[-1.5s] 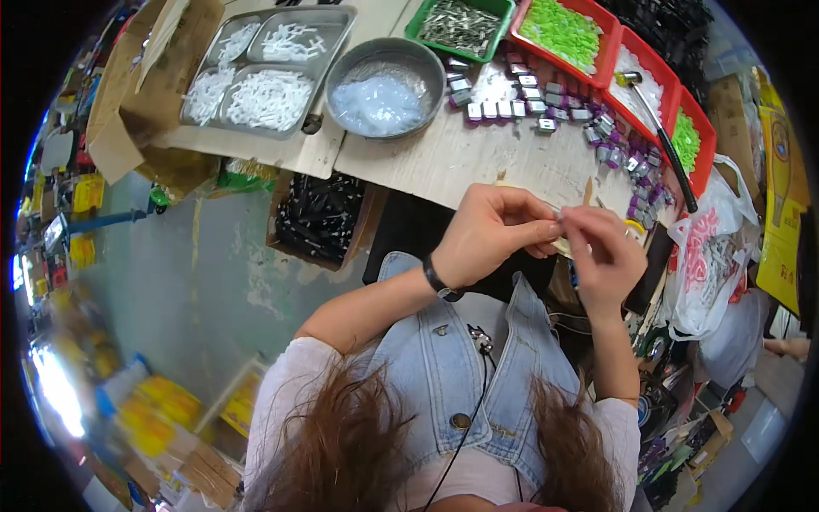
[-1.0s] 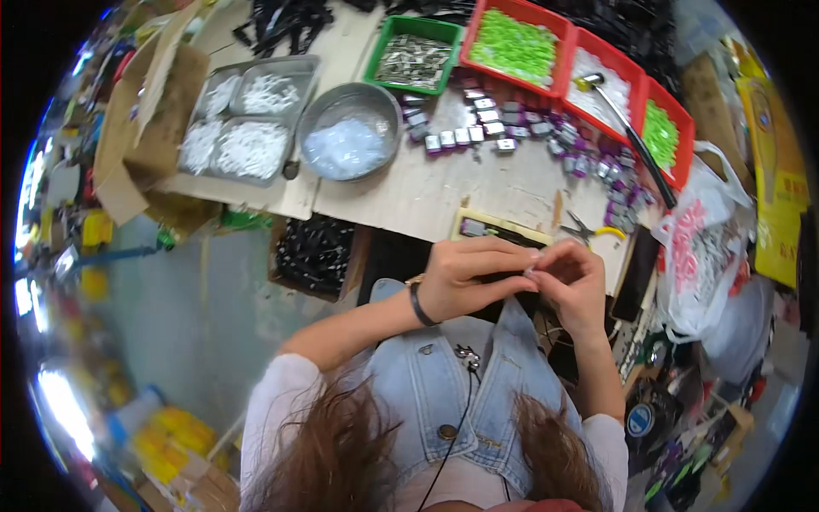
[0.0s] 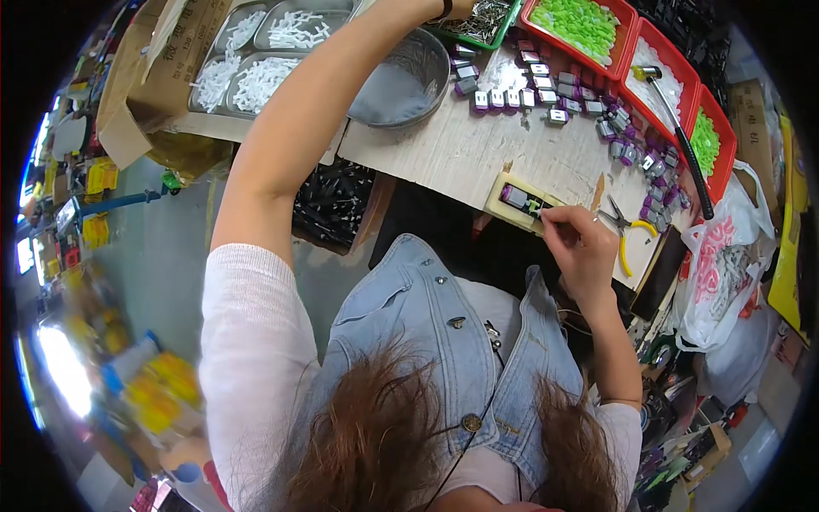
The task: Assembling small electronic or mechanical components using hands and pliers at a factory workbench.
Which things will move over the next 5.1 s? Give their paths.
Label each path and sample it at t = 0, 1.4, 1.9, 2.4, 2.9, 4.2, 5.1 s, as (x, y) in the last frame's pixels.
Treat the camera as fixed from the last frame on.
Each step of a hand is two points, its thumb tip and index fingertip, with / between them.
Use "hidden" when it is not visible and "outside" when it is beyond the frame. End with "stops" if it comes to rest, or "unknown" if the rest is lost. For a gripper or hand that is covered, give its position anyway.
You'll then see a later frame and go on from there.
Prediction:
small green gear: hidden (632, 178) (577, 224) (559, 254) (549, 210) hidden hidden
white plastic rod: hidden hidden hidden hidden hidden (368, 37) (475, 173)
left hand: (457, 1)/outside (560, 131)/(557, 127) (567, 237)/(566, 229) (548, 255)/(549, 220) (510, 247)/(543, 209) (342, 38)/(342, 27) (460, 159)/(469, 149)
right hand: (547, 222)/(552, 213) (641, 188)/(647, 178) (577, 237)/(588, 226) (565, 258)/(573, 248) (557, 222)/(560, 209) (735, 271)/(736, 271) (549, 196)/(546, 171)

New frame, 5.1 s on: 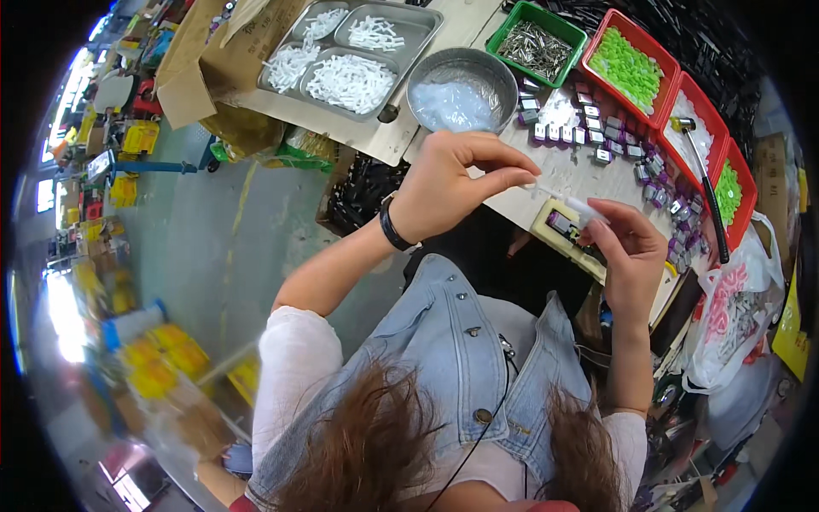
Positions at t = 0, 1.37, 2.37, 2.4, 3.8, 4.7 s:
small hammer with black handle: (709, 188) (709, 188) (709, 188) (709, 188) (691, 297) (619, 290)
black plastic housing cover: hidden hidden (719, 78) (718, 75) (598, 251) (588, 239)
white plastic rod: (544, 189) (599, 244) (599, 245) (599, 245) hidden hidden
white plastic shaft sleeve: (585, 211) (609, 254) (612, 257) (612, 257) hidden hidden
left hand: (524, 179)/(531, 171) (571, 252)/(590, 244) (599, 234)/(615, 207) (608, 220)/(626, 190) (558, 262)/(603, 226) (562, 260)/(565, 201)
right hand: (591, 223)/(590, 201) (606, 265)/(612, 249) (711, 92)/(720, 89) (709, 89)/(717, 89) (681, 307)/(669, 303) (617, 295)/(614, 303)

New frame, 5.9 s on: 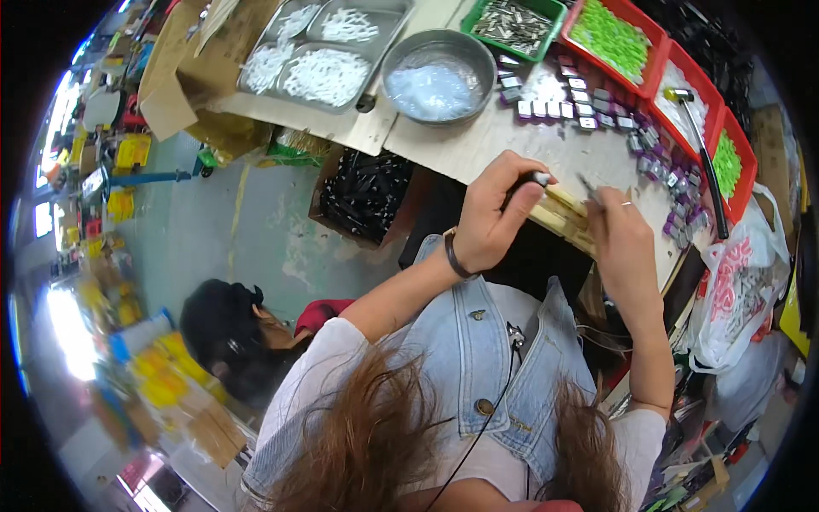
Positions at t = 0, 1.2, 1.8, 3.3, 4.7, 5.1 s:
yellow-handled pliers: (598, 201) (656, 194) (652, 232) stops
black plastic housing: hidden hidden hidden (587, 231) (575, 218) (575, 218)
small motor with purple cap: hidden hidden hidden (628, 186) (549, 200) (549, 200)
left hand: (534, 183)/(540, 178) (289, 93)/(271, 90) outside (527, 246)/(584, 236) (536, 71)/(535, 65) (566, 222)/(560, 217)
right hand: (597, 213)/(602, 207) (640, 193)/(650, 185) (642, 219)/(651, 200) (627, 195)/(634, 180) (613, 50)/(614, 42) (618, 46)/(618, 36)

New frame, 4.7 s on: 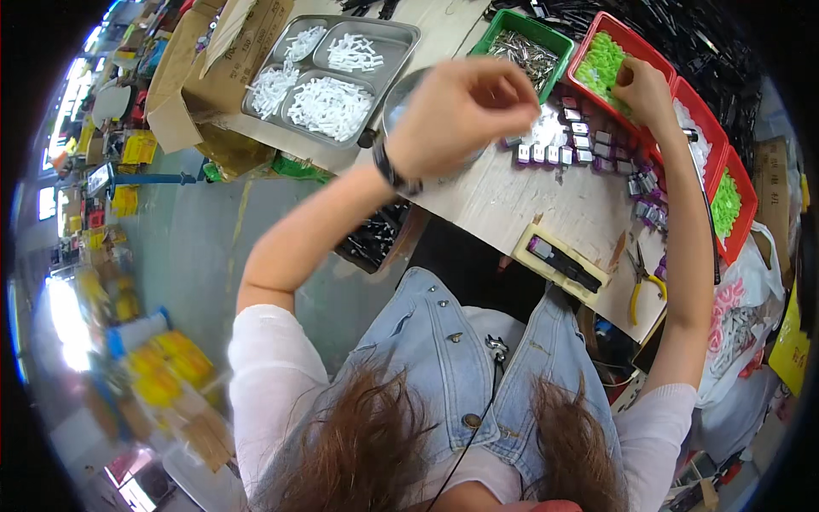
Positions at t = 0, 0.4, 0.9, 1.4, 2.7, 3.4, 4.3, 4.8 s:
small green gear: hidden (628, 71) (582, 254) (582, 285) (557, 257) hidden hidden (555, 257)
small white gear: hidden hidden hidden hidden hidden hidden (570, 276) (555, 307)
left hand: (536, 121)/(535, 114) (554, 272)/(550, 266) (555, 267)/(556, 261) (567, 291)/(569, 286) (544, 279)/(549, 274) (539, 280)/(550, 275) (553, 283)/(564, 272) (552, 318)/(561, 297)
right hand: (619, 84)/(621, 75) (624, 79)/(625, 68) (592, 251)/(595, 233) (583, 289)/(590, 276) (567, 266)/(574, 258) (681, 145)/(683, 139) (575, 286)/(582, 270) (561, 315)/(564, 305)

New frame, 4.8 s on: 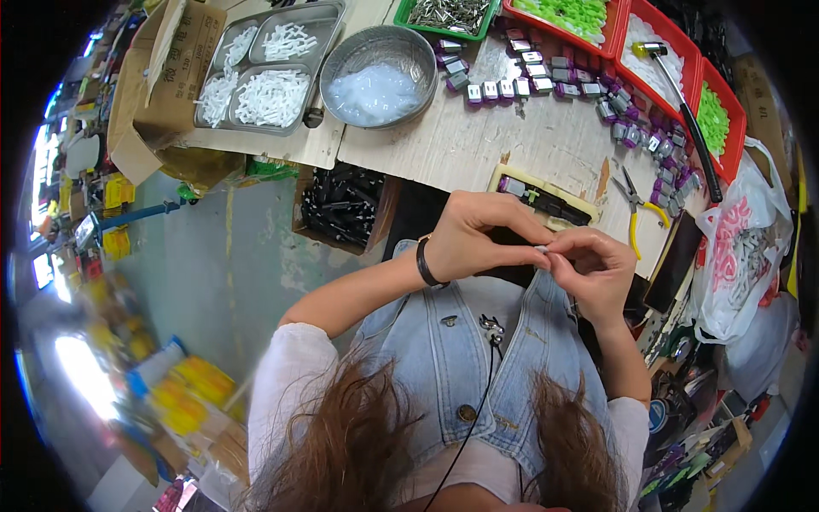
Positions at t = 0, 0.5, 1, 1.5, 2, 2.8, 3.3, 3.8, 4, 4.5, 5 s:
small green gear: hidden hidden hidden hidden hidden (587, 223) (569, 240) (549, 257) (541, 258) (558, 200) (554, 201)
small white gear: (541, 250) (544, 205) hidden hidden hidden hidden hidden hidden hidden hidden hidden
left hand: (539, 262)/(545, 237) (440, 4)/outside (446, 12)/(444, 8) outside (580, 211)/(594, 200) (578, 242)/(579, 238) (550, 248)/(561, 236) (547, 275)/(557, 240) (535, 272)/(547, 233) (527, 243)/(549, 195) (488, 189)/(503, 127)
right hand: (550, 258)/(551, 246) (555, 213)/(557, 205) (551, 216)/(563, 199) (728, 154)/(729, 152) (700, 134)/(703, 130) (590, 229)/(591, 221) (582, 246)/(583, 232) (560, 267)/(561, 255) (553, 264)/(554, 254) (572, 212)/(573, 202) (562, 214)/(565, 204)

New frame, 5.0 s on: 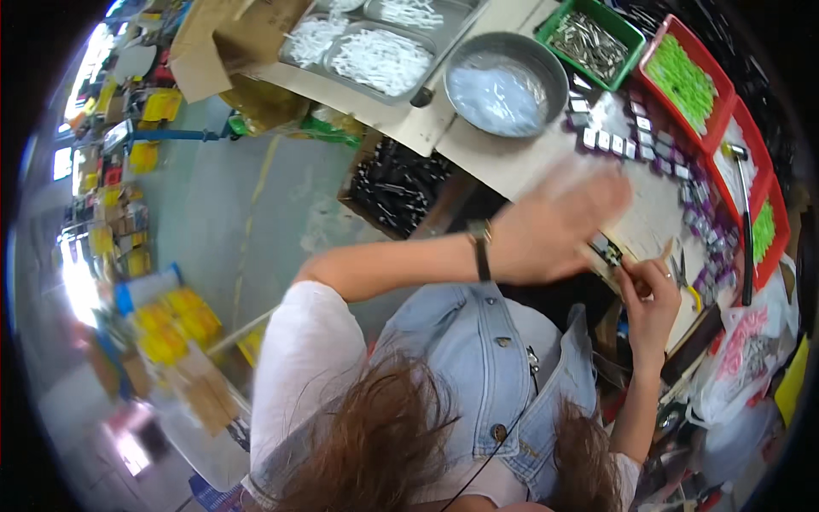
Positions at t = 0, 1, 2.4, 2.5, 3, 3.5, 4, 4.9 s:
white plastic rod: hidden hidden hidden hidden (613, 250) (630, 267) (620, 261) hidden
white plastic shaft sleeve: hidden hidden (674, 285) (670, 282) (656, 294) (658, 295) (640, 281) (656, 284)
left hand: (573, 228)/(611, 180) outside (485, 133)/(507, 125) (483, 140)/(506, 132) (592, 239)/(601, 230) (610, 257)/(614, 244) (616, 264)/(625, 250) (607, 284)/(626, 264)
right hand: (622, 270)/(627, 263) (754, 347)/(759, 348) (664, 292)/(674, 271) (657, 290)/(666, 269) (641, 300)/(650, 278) (653, 298)/(654, 284) (642, 285)/(639, 277) (767, 202)/(769, 190)

